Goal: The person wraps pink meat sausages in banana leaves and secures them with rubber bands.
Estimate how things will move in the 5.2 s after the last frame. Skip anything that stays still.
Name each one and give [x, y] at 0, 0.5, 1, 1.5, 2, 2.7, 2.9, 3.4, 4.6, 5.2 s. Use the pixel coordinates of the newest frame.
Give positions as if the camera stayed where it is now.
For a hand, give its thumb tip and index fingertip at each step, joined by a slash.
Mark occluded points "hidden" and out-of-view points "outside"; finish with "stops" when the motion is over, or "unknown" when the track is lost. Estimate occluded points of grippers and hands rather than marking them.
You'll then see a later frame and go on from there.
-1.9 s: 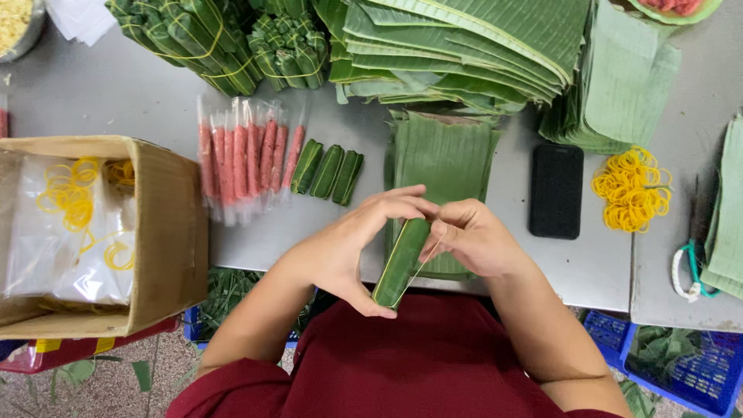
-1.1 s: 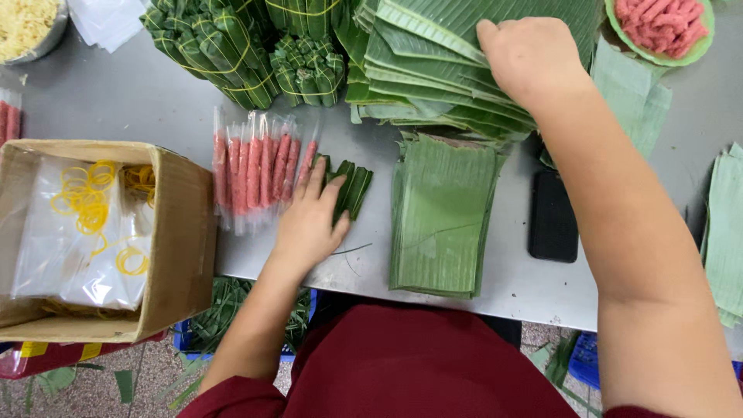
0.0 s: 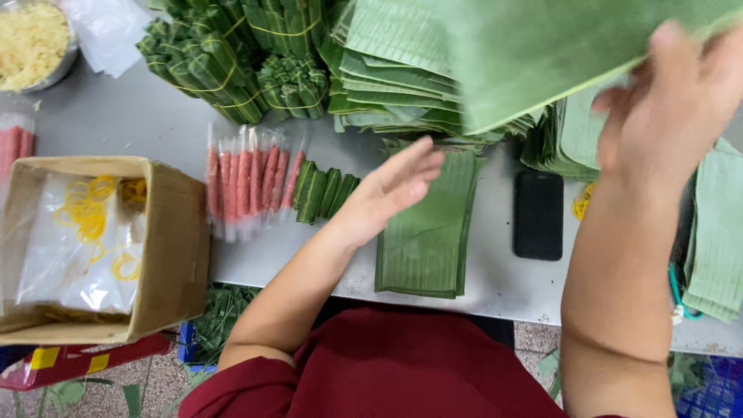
large banana leaf sheet: [557, 46] [483, 110] [527, 83] [417, 100] [260, 72] [275, 49] [506, 37] outside [727, 182] [727, 182]
large banana leaf sheet: [401, 33] [401, 33] [401, 33] [401, 33] [401, 33] [401, 33] [429, 34] [498, 39] [479, 125] [520, 132]
left hand: [417, 181]/[428, 141] [385, 144]/[388, 128] [286, 106]/[309, 100] [360, 151]/[364, 138] [202, 94]/[237, 79] [282, 126]/[280, 101] [445, 185]/[421, 137] [451, 52]/[454, 15] [351, 142]/[363, 135] [263, 149]/[260, 135]
right hand: [650, 48]/[662, 24] [491, 203]/[488, 193] [534, 228]/[517, 244] [423, 226]/[428, 198] [588, 204]/[561, 240] [577, 347]/[579, 338] [571, 322]/[566, 272] outside [513, 196]/[508, 190] [553, 193]/[553, 172]

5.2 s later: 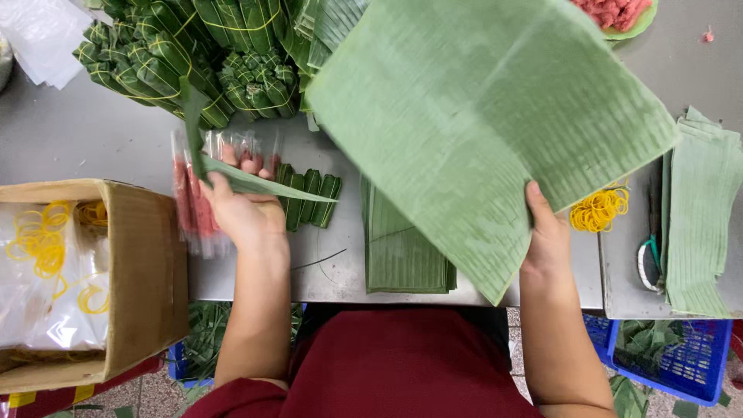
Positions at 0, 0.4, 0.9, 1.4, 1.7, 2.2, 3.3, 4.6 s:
large banana leaf sheet: [488, 128] [426, 126] [460, 111] [384, 160] [270, 134] [401, 151] [699, 185] [675, 212]
large banana leaf sheet: hidden hidden hidden [431, 27] [431, 27] [431, 27] [431, 27] [487, 51]
small banana leaf strips: hidden hidden hidden hidden hidden hidden [403, 147] [324, 165]
left hand: [219, 171]/[213, 155] [350, 165]/[363, 154] [301, 146]/[311, 147] [308, 160]/[299, 142] [237, 143]/[255, 131] [372, 197]/[388, 178] [421, 178]/[447, 167] [321, 152]/[340, 131]
right hand: [527, 185]/[526, 162] [463, 205]/[458, 188] [479, 231]/[481, 261] [515, 189]/[500, 209] [691, 217]/[650, 254] [446, 222]/[430, 226] [723, 226]/[724, 214] outside

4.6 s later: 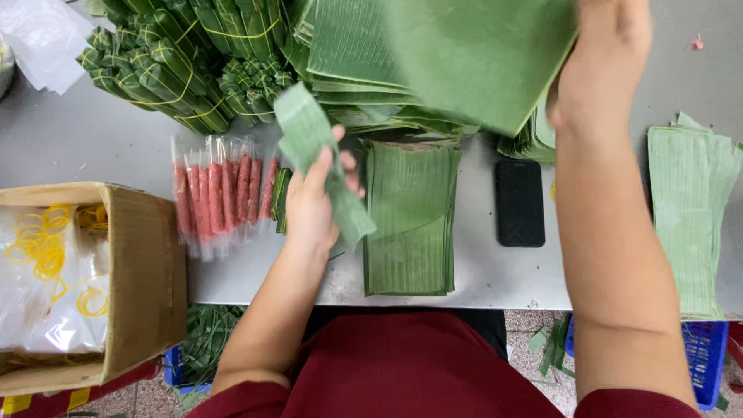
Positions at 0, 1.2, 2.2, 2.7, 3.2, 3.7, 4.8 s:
large banana leaf sheet: [482, 52] [461, 60] [461, 60] [461, 60] [461, 60] [461, 60] [466, 88]
pink sausage in plastic sleeve: [268, 188] [268, 188] [268, 188] [271, 150] [415, 224] [419, 226] hidden
small banana leaf strips: [323, 165] [388, 215] [400, 235] [400, 210] [405, 206] stops
left hand: [320, 152]/[339, 132] [389, 258]/[415, 243] [366, 229]/[366, 216] [278, 160]/[265, 148] [384, 222]/[388, 221] [402, 267]/[401, 240] [330, 78]/[335, 67]
right hand: outside [449, 222]/[409, 186] [422, 229]/[417, 215] [387, 266]/[386, 232] [443, 226]/[432, 239] [430, 257]/[427, 230] [419, 243]/[418, 226]

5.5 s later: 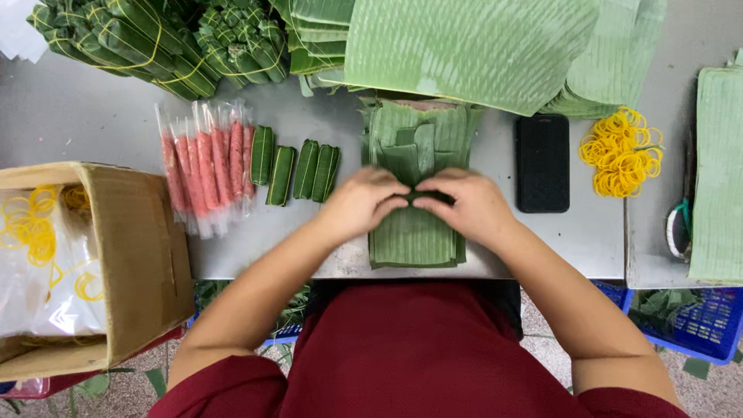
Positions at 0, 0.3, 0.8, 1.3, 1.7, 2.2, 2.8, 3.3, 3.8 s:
small banana leaf strips: [404, 168] [401, 164] [404, 159] [413, 202] [410, 215] hidden hidden hidden hidden
banana leaf wrapper: [416, 230] [416, 230] [416, 230] [416, 187] [417, 204] [423, 195] [409, 137] [404, 152] [423, 204]
left hand: [404, 203]/[406, 189] [398, 197]/[397, 184] [395, 266]/[396, 245] [407, 207]/[405, 199] [402, 228]/[402, 207] [404, 207]/[404, 189] [403, 155]/[406, 129] [417, 166]/[409, 130] [422, 215]/[425, 185]
right hand: [417, 208]/[418, 192] [415, 194]/[414, 177] [414, 192]/[411, 172] [422, 216]/[427, 203] [416, 231]/[420, 212] [420, 202]/[420, 182] [429, 159]/[424, 139] [438, 168]/[438, 127] [429, 251]/[417, 204]

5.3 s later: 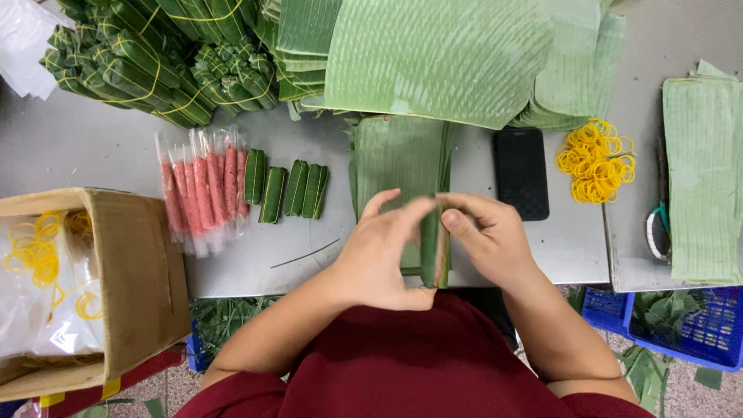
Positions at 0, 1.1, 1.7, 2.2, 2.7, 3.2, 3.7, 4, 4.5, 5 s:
banana leaf wrapper: [433, 244] [426, 244] [422, 240] [416, 231] [361, 217] [359, 195] [370, 228] [335, 214] [364, 211] [344, 278]
yellow rubber band: hidden hidden [617, 142] [636, 143] [390, 221] [372, 227] [363, 228] [368, 227] [357, 215] [344, 278]
left hand: [425, 289]/[430, 204] [430, 285]/[426, 196] [421, 285]/[417, 193] [413, 283]/[409, 188] [326, 263]/[379, 175] [382, 231]/[335, 142] [379, 257]/[390, 192] [369, 238]/[310, 164] [393, 241]/[337, 169] [342, 329]/[357, 233]
right hand: [446, 216]/[441, 192] [587, 162]/[591, 161] [627, 154]/[627, 148] [644, 154]/[646, 149] [395, 212]/[389, 217] [393, 254]/[394, 255] [371, 268]/[371, 265] [463, 239]/[420, 272] [383, 252]/[371, 212] [385, 212]/[382, 224]

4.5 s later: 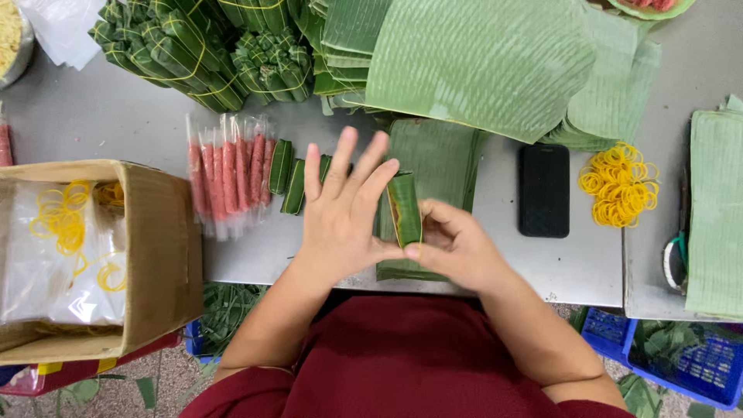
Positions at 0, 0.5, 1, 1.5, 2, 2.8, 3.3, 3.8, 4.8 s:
large banana leaf sheet: [476, 64] [476, 64] [423, 111] [245, 103] [404, 146] [427, 214] [425, 208] stops
dark green banana leaf piece: hidden hidden [513, 25] [513, 25] [513, 25] [513, 25] [522, 2] [396, 137] [398, 275]
banana leaf wrapper: [404, 210] [379, 274] [350, 234] [326, 201] [305, 172] stops
yellow rubber band: [396, 214] [378, 274] [351, 235] [327, 201] [307, 172] stops
left hand: [429, 243]/[390, 166] [371, 323]/[399, 230] [300, 141]/[345, 130] [245, 109]/[261, 95] [396, 176]/[405, 160] [407, 210]/[387, 158] [403, 171]/[402, 140] [402, 172]/[414, 161] [413, 229]/[431, 218]
right hand: [417, 252]/[406, 213] [420, 214]/[413, 226] [457, 175]/[450, 179] [570, 243]/[547, 264] [485, 213]/[453, 208] [453, 100]/[453, 85] [493, 31]/[499, 25] [437, 191]/[431, 176] [411, 264]/[407, 232]

